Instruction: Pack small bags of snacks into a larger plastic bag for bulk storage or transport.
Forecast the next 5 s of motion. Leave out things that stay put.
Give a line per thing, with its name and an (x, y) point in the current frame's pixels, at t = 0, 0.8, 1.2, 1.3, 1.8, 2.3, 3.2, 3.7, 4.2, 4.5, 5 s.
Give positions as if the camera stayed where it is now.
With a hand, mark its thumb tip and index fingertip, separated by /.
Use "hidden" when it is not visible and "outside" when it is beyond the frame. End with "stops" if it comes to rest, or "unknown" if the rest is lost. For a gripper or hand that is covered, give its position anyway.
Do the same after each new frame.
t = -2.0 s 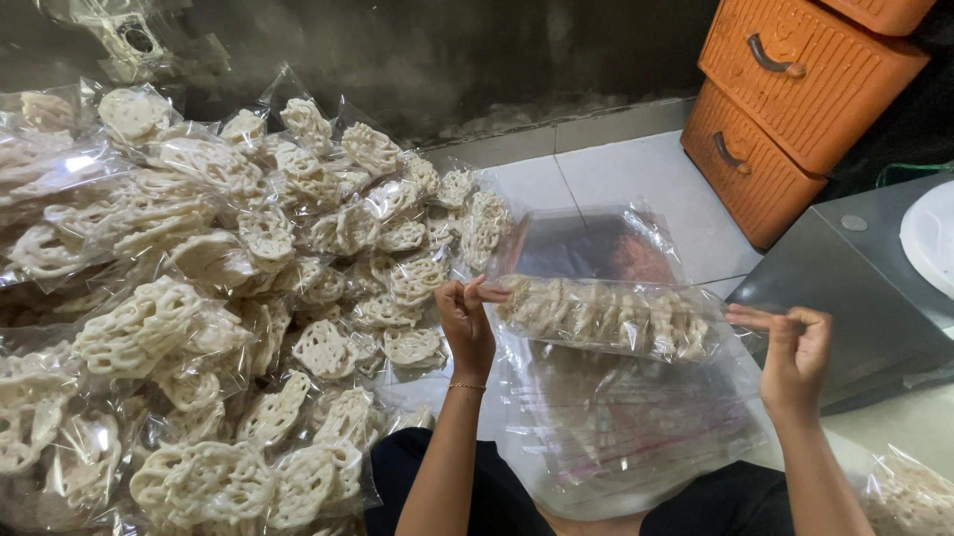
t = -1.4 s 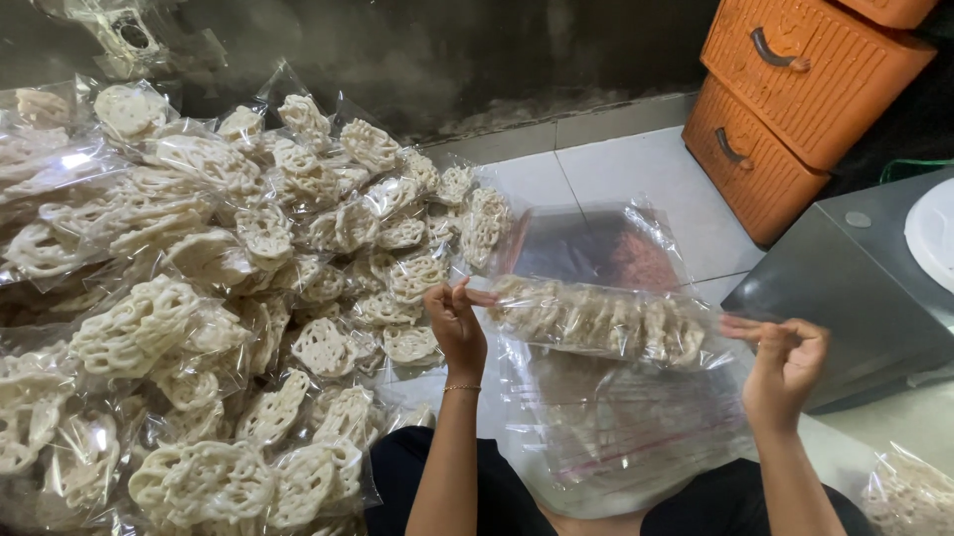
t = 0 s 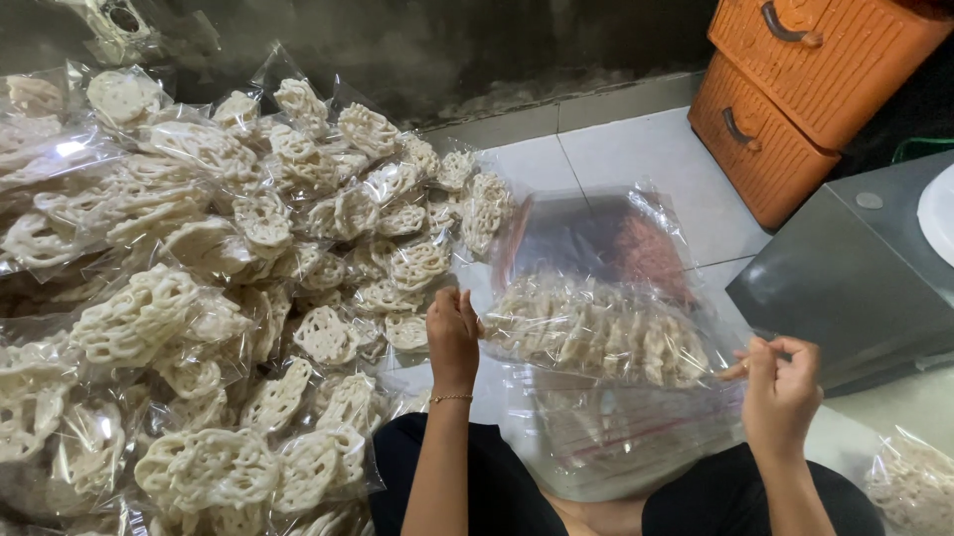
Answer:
large clear plastic bag filled with cracker packets: (599, 328) (596, 339) (593, 342) (593, 343) (595, 344) (597, 347) (599, 342) stops
left hand: (467, 296)/(468, 303) (465, 323)/(464, 336) (463, 336)/(462, 347) (464, 335)/(462, 347) (468, 340)/(465, 354) (474, 341)/(467, 349) (618, 423)/(644, 382) (626, 398)/(649, 381) (623, 404)/(640, 367) (598, 438)/(625, 370) (562, 404)/(600, 364)
right hand: (759, 345)/(771, 347) (751, 375)/(748, 387) (749, 395)/(746, 405) (750, 397)/(746, 407) (754, 412)/(756, 422) (754, 409)/(757, 424) (756, 414)/(750, 423) (701, 429)/(720, 398) (633, 425)/(643, 360) (641, 434)/(635, 367) (638, 432)/(632, 369)

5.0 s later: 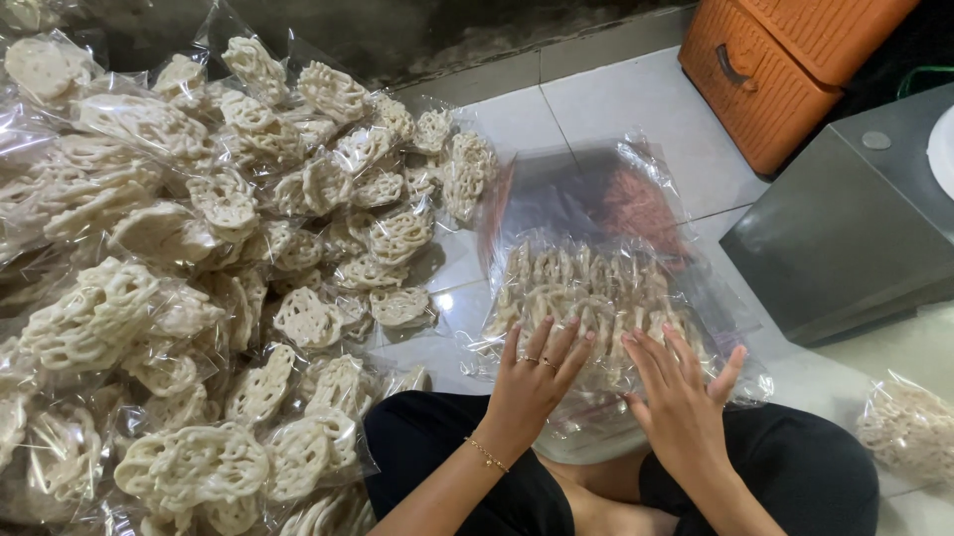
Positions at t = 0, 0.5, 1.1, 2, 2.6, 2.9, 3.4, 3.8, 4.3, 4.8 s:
left hand: (554, 378)/(592, 337) (531, 384)/(577, 336) (502, 369)/(547, 322) (583, 391)/(623, 343) (568, 386)/(618, 343) (564, 387)/(616, 346) (555, 386)/(613, 343) (555, 383)/(615, 338) (554, 384)/(614, 339) (564, 383)/(615, 340)
right hand: (633, 402)/(626, 339) (632, 397)/(625, 338) (633, 395)/(628, 337) (639, 404)/(634, 338) (638, 400)/(633, 345) (661, 402)/(658, 351) (694, 398)/(703, 359) (714, 408)/(733, 358) (716, 404)/(733, 361) (665, 400)/(688, 354)

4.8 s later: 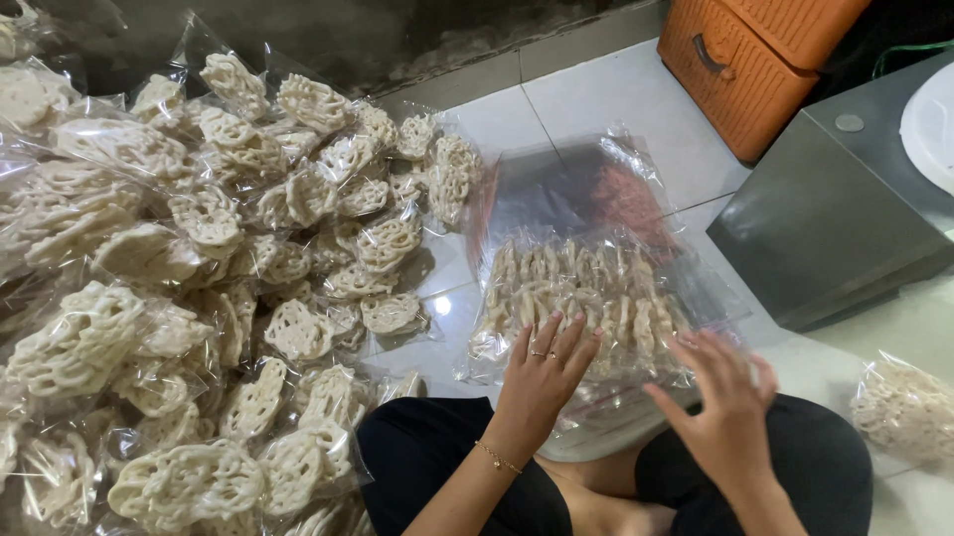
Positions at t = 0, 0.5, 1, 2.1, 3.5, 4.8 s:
left hand: (552, 379)/(598, 333) (555, 380)/(593, 334) (559, 394)/(567, 333) (478, 315)/(466, 312) (492, 325)/(485, 308) (519, 329)/(488, 309)
right hand: (650, 390)/(670, 344) (615, 396)/(612, 344) (621, 379)/(617, 354) (625, 387)/(619, 362) (674, 348)/(679, 328) (676, 333)/(679, 313)

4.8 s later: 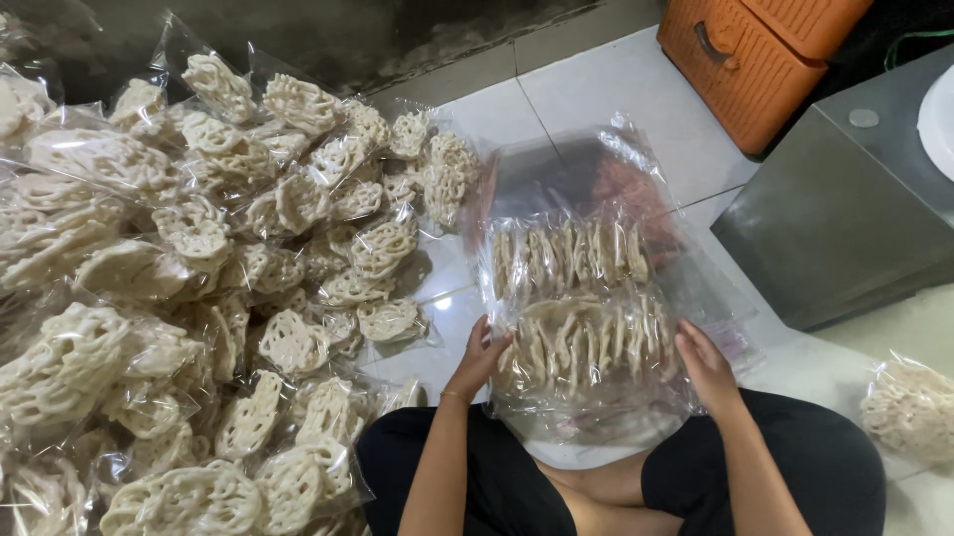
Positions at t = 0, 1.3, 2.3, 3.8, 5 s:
left hand: (518, 336)/(487, 315) (563, 395)/(557, 329) (553, 348)/(532, 306) (548, 341)/(526, 300) (563, 357)/(552, 312)
right hand: (680, 337)/(682, 316) (603, 384)/(621, 332) (589, 332)/(608, 295) (578, 319)/(597, 283) (568, 341)/(581, 301)

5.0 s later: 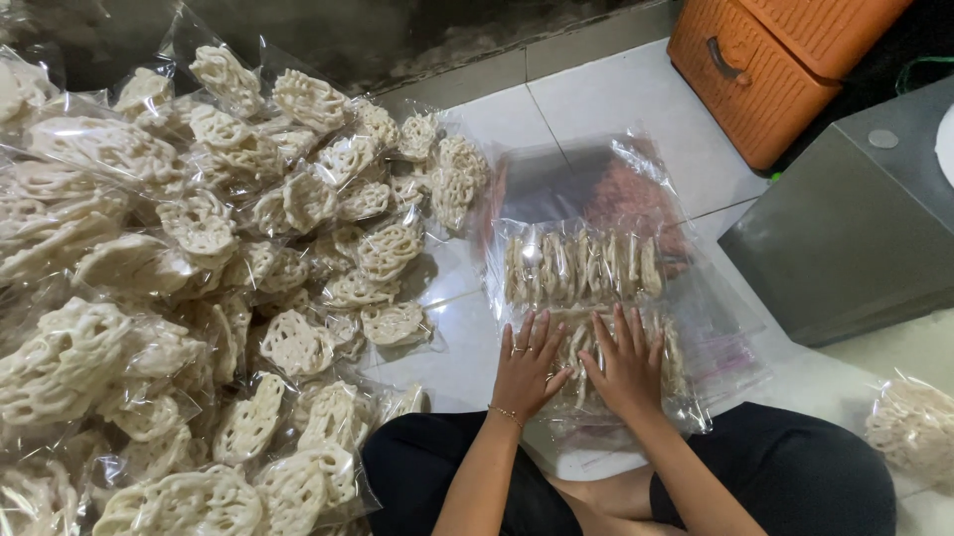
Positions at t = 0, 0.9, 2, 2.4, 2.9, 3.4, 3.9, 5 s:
large clear plastic bag filled with cracker packets: (587, 310) (590, 313) (589, 316) (587, 312) (597, 301) (632, 290) (626, 285) (607, 302)
left hand: (574, 370)/(565, 324) (588, 394)/(585, 345) (530, 350)/(519, 327) (505, 345)/(505, 350) (480, 324)/(514, 333) (588, 313)/(581, 297) (591, 324)/(576, 293) (571, 325)/(556, 288)
right hand: (580, 354)/(594, 313) (622, 366)/(630, 333) (623, 384)/(628, 352) (635, 379)/(641, 354) (659, 372)/(661, 349) (688, 339)/(689, 309) (671, 353)/(649, 324) (652, 343)/(639, 305)

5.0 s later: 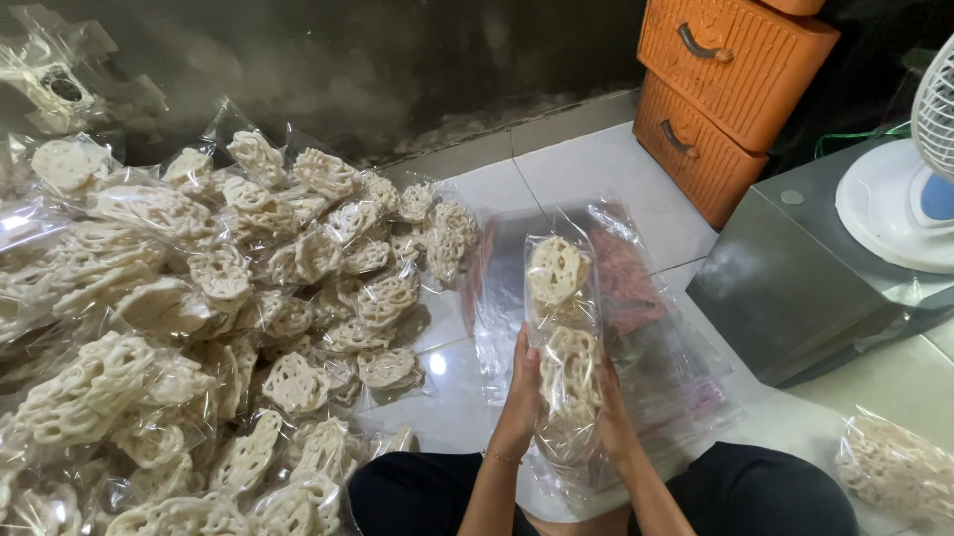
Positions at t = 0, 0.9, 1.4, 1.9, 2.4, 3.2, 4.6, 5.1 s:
large clear plastic bag filled with cracker packets: (566, 333) (571, 337) (566, 339) (569, 332) (566, 335) (603, 313) (586, 351) (581, 354)
left hand: (530, 349)/(524, 323) (550, 331)/(532, 302) (522, 310)/(521, 291) (535, 276)/(532, 258) (523, 346)/(518, 319) (584, 328)/(558, 297) (585, 405)/(564, 363) (582, 411)/(562, 366)
right hand: (606, 369)/(600, 340) (609, 337)/(603, 307) (631, 301)/(617, 283) (604, 283)/(598, 263) (602, 355)/(596, 315) (626, 421)/(604, 402) (583, 463)/(571, 465) (610, 415)/(607, 383)

